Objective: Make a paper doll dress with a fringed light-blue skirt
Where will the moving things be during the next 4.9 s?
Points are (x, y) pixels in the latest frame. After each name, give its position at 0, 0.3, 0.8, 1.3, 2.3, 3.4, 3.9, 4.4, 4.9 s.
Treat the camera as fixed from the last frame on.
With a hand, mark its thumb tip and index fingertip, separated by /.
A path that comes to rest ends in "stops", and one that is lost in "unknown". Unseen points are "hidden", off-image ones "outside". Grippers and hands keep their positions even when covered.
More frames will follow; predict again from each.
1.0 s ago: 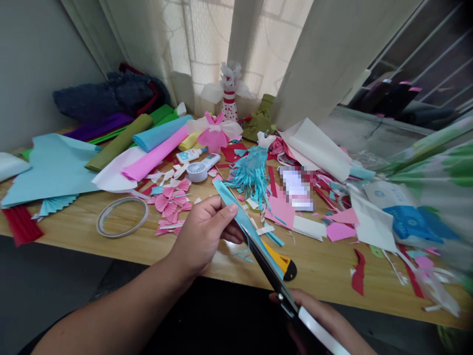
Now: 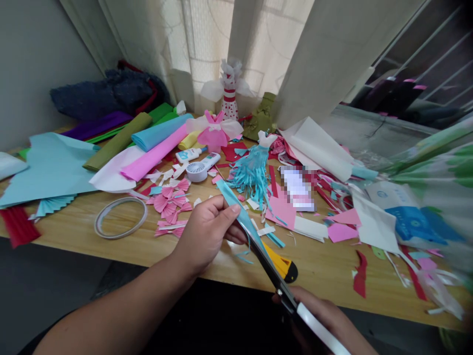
scissors with white and gray handles: (282, 289) (280, 285) (309, 262) (309, 250) stops
long light-blue paper strip: (247, 223) (246, 218) (237, 210) (264, 213) (304, 221) (303, 230) stops
thin sliver of paper with white backing: hidden hidden hidden hidden (297, 211) (281, 146) (275, 136) (273, 136) (278, 130)
left hand: (243, 206)/(241, 216) (241, 199)/(239, 208) (234, 187)/(230, 193) (263, 193)/(259, 202) (290, 206)/(284, 213) (281, 140)/(276, 147) (267, 125)/(262, 132) (271, 129)/(265, 137) (264, 129)/(259, 135)

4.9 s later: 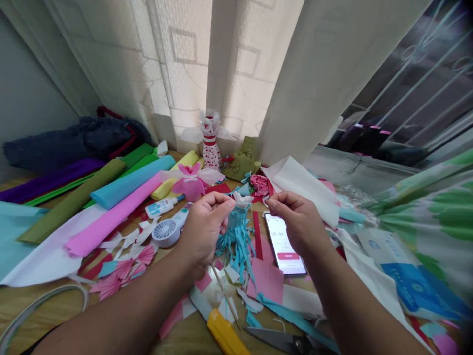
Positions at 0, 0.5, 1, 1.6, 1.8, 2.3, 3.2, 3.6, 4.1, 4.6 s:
paper doll dress with fringed light-blue skirt: (237, 231) (237, 231) (237, 231) (245, 234) (244, 233) (243, 234) (236, 230) (236, 231) (237, 233) (242, 242)
thin sliver of paper with white backing: (253, 200) (251, 207) (264, 205) (269, 206) (270, 205) (258, 205) (247, 203) (247, 203) (247, 204) (249, 209)
left hand: (237, 201)/(232, 207) (241, 205)/(236, 210) (236, 203)/(235, 198) (251, 207)/(253, 189) (249, 206)/(255, 195) (246, 207)/(252, 198) (240, 196)/(244, 188) (239, 198)/(241, 201) (240, 194)/(240, 200) (243, 207)/(236, 213)
right hand: (266, 202)/(267, 205) (258, 210)/(259, 214) (266, 208)/(267, 209) (272, 206)/(273, 209) (273, 207)/(274, 209) (264, 207)/(264, 211) (251, 204)/(251, 207) (252, 203)/(252, 207) (250, 206)/(250, 209) (255, 212)/(254, 217)

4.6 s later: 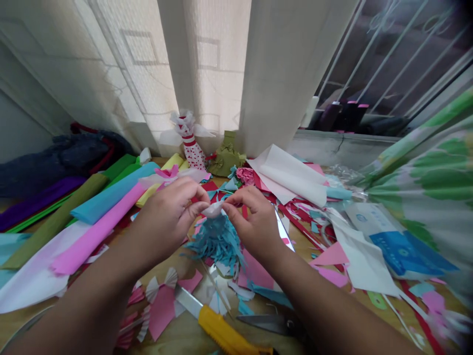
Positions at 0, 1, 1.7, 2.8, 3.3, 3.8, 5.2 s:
paper doll dress with fringed light-blue skirt: (217, 237) (209, 248) (212, 244) (217, 244) (217, 241) (212, 229) (211, 228)
thin sliver of paper with white backing: (218, 203) (215, 205) (223, 199) (224, 203) (229, 201) (241, 206) (222, 298)
left hand: (209, 202)/(205, 209) (212, 204)/(211, 209) (227, 198)/(218, 199) (223, 224)/(220, 213) (223, 215)/(219, 214) (215, 211)/(214, 203) (212, 306)/(214, 319)
right hand: (225, 205)/(224, 210) (217, 208)/(216, 212) (221, 200)/(223, 204) (225, 201)/(228, 206) (230, 200)/(234, 204) (242, 204)/(245, 208) (230, 297)/(232, 310)

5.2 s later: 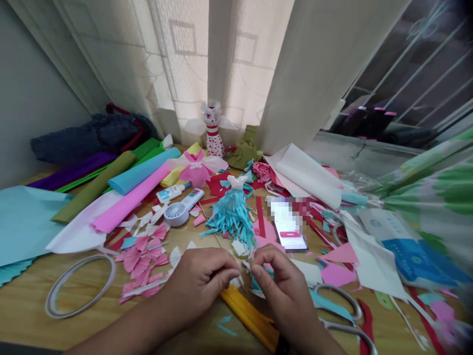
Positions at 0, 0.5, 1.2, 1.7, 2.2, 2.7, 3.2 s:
thin sliver of paper with white backing: (246, 265) (251, 274) (230, 214) (231, 213) (229, 213) (226, 221) (227, 226)
left hand: (238, 270)/(238, 281) (214, 227)/(216, 221) (222, 205)/(223, 207) (229, 212)/(226, 215) (231, 211)/(227, 216) (230, 210)/(224, 215) (234, 204)/(227, 212)
right hand: (254, 265)/(255, 276) (260, 274)/(258, 280) (233, 217)/(230, 216) (234, 217)/(231, 217) (229, 216)/(226, 216) (225, 223)/(228, 229) (230, 224)/(232, 229)

